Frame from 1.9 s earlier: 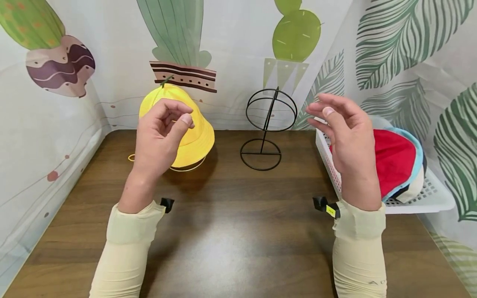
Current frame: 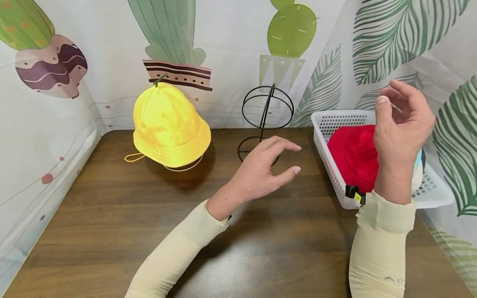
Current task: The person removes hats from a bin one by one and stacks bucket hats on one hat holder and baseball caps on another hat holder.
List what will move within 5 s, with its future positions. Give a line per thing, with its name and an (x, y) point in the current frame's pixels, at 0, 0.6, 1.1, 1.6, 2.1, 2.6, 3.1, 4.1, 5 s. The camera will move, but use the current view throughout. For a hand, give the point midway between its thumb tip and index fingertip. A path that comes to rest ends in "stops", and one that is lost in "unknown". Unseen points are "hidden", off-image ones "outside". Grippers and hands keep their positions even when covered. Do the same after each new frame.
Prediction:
red bucket hat: (364, 157) (364, 157) (364, 157) (364, 157) (375, 158) (375, 157) (376, 156) (373, 152) (383, 146)
left hand: (293, 159) (319, 169) (331, 184) (338, 189) (340, 192) stops
right hand: (382, 89) (396, 92) (403, 106) (395, 116) (394, 132) (394, 140) (390, 138) (384, 123) (393, 117)

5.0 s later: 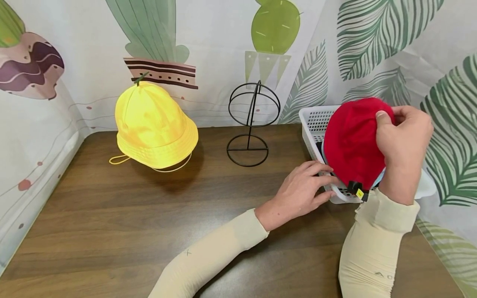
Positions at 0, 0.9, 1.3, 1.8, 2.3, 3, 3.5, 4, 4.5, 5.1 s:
red bucket hat: (359, 141) (364, 140) (367, 140) (367, 139) (363, 135) (356, 131) (342, 130) (318, 130) (303, 135) (289, 137)
left hand: (329, 187) (329, 187) (328, 185) (327, 186) (325, 186) (307, 166) (283, 149) (271, 150) (268, 153) (259, 154)
right hand: (377, 112) (388, 108) (393, 108) (393, 110) (395, 107) (398, 114) (388, 119) (373, 125) (356, 121) (347, 112)

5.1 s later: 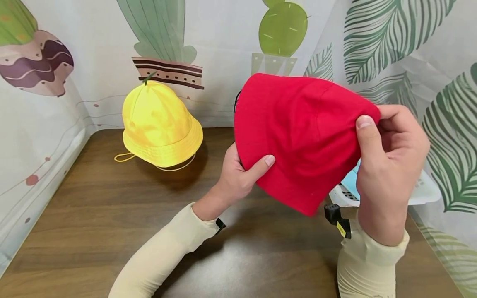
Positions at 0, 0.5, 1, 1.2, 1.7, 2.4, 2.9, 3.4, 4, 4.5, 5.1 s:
red bucket hat: (298, 138) (286, 135) (277, 136) (274, 133) (272, 129) (267, 137) (268, 141) (268, 143) (271, 141) (270, 128) (271, 116)
left hand: (265, 155) (260, 153) (261, 155) (262, 156) (269, 161) (272, 169) (266, 159) (264, 154) (246, 146) (224, 132) (202, 117)
right hand: (355, 115) (346, 105) (313, 140) (281, 161) (265, 163) (274, 155) (270, 154) (274, 154) (289, 145) (305, 137) (329, 126)

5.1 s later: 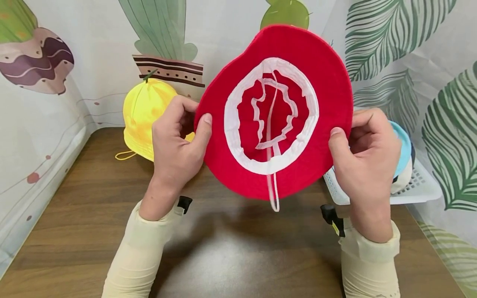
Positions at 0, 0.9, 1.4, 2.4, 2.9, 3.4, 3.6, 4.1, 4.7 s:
red bucket hat: (273, 114) (272, 112) (272, 110) (243, 93) (247, 102) (257, 100) (257, 101) (255, 100) (235, 94)
left hand: (203, 115) (180, 102) (181, 100) (141, 95) (146, 101) (170, 109) (185, 112) (177, 106) (171, 89)
right hand: (331, 124) (354, 114) (353, 110) (313, 123) (315, 110) (318, 108) (320, 108) (315, 109) (292, 109)

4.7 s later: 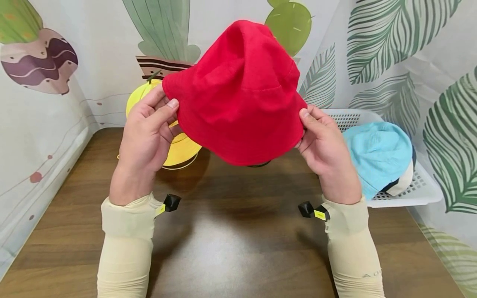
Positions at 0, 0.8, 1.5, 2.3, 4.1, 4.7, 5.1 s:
red bucket hat: (238, 96) (207, 89) (183, 85) (166, 89) (162, 104) (163, 108) (163, 111)
left hand: (175, 91) (142, 81) (120, 76) (105, 79) (113, 100) (117, 110) (120, 116)
right hand: (294, 111) (265, 109) (241, 106) (219, 107) (202, 120) (201, 125) (200, 129)

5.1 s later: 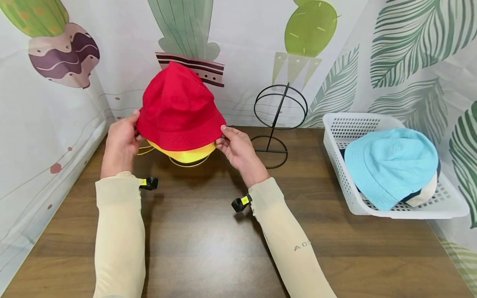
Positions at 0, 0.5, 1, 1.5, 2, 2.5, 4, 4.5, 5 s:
red bucket hat: (180, 108) (178, 112) (179, 115) (179, 116) (179, 118) stops
left hand: (137, 112) (137, 116) (139, 118) (140, 121) (141, 122) (142, 122) (142, 124) (133, 113) (123, 98)
right hand: (215, 128) (215, 131) (214, 134) (214, 136) (214, 136) (216, 137) (219, 137) (218, 134) (217, 132)

